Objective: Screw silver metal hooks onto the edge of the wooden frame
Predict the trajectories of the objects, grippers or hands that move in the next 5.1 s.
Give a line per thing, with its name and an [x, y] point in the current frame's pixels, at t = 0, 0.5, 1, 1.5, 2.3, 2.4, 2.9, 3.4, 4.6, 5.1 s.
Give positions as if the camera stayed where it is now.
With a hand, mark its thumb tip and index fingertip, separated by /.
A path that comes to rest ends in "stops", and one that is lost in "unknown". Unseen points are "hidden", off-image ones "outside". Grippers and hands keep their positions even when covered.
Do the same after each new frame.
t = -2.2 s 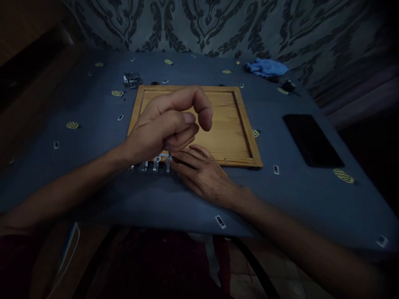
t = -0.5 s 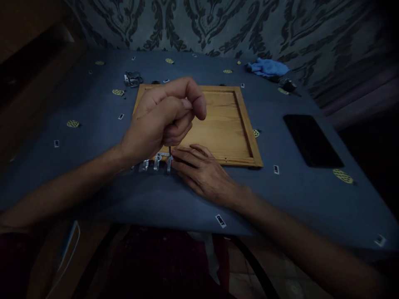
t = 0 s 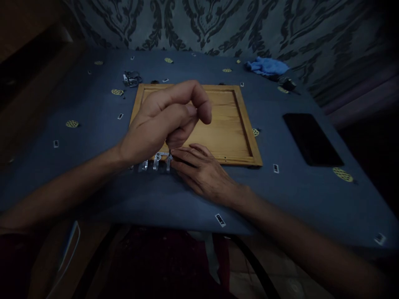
yellow and black screwdriver: [170, 143] [171, 142] [171, 136] [173, 135] [173, 127] [174, 127] [175, 130] [170, 133] [158, 116] [152, 118]
left hand: [198, 108]/[206, 120] [195, 107]/[200, 100] [209, 95]/[207, 108] [209, 117]/[221, 121] [218, 95]/[210, 126] [225, 104]/[213, 134] [238, 122]/[210, 143] [202, 69]/[199, 105] [191, 43]/[178, 88] [151, 80]/[151, 96]

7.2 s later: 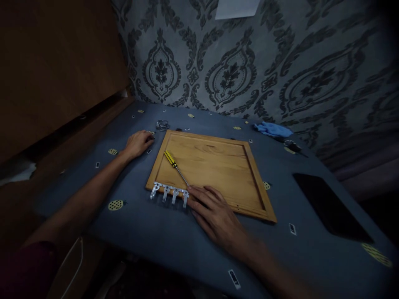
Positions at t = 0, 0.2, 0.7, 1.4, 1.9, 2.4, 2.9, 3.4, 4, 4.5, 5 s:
left hand: [154, 143]/[153, 137] [155, 144]/[154, 138] [185, 189]/[189, 176] [184, 209]/[195, 189] [183, 209]/[196, 188] [183, 207]/[199, 186] [183, 203]/[199, 177] [169, 150]/[166, 151] [150, 141]/[152, 142] [152, 141]/[154, 143] [156, 149]/[154, 141]

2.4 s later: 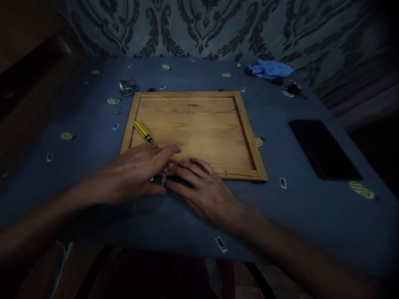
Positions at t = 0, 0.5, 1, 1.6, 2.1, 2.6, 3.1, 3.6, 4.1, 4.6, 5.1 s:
left hand: [162, 186]/[178, 158] [159, 183]/[175, 149] [129, 119]/[130, 122] [109, 113]/[115, 114] [116, 113]/[122, 116] [125, 123]/[122, 113] [116, 114]/[120, 117] [165, 164]/[167, 168] [169, 169]/[168, 173] [170, 170]/[170, 174] [168, 168]/[165, 172]

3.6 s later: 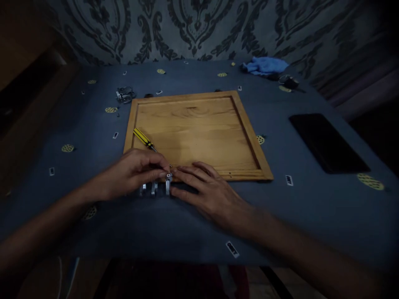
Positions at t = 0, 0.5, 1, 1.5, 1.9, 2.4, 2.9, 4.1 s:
left hand: [169, 172]/[171, 175] [172, 176]/[172, 180] [174, 177]/[174, 181] [171, 176]/[168, 179] [172, 176]/[171, 180] [172, 175]/[172, 177] [146, 139]/[152, 135] [161, 108]/[152, 119]

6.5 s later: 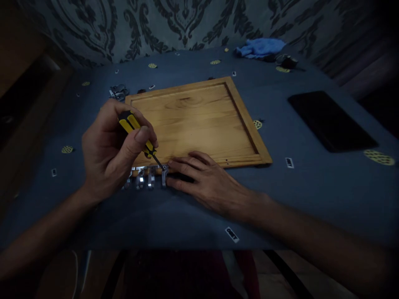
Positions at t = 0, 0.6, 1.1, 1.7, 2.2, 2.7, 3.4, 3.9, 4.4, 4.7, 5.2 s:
left hand: [150, 129]/[154, 121] [160, 131]/[159, 127] [159, 141]/[152, 103] [169, 154]/[151, 106] [168, 155]/[153, 101] [169, 157]/[157, 101] [154, 140]/[160, 97] [156, 146]/[165, 103] [151, 141]/[140, 93] [153, 142]/[140, 94] [163, 155]/[153, 102]

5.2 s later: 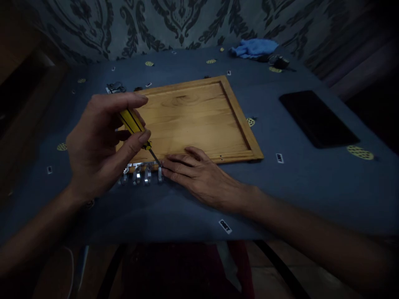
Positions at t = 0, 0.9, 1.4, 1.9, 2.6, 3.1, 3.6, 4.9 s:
left hand: [159, 149]/[148, 95] [151, 135]/[148, 89] [156, 141]/[151, 90] [146, 134]/[146, 85] [153, 145]/[154, 97] [156, 149]/[154, 101] [158, 143]/[154, 96] [153, 142]/[152, 96]

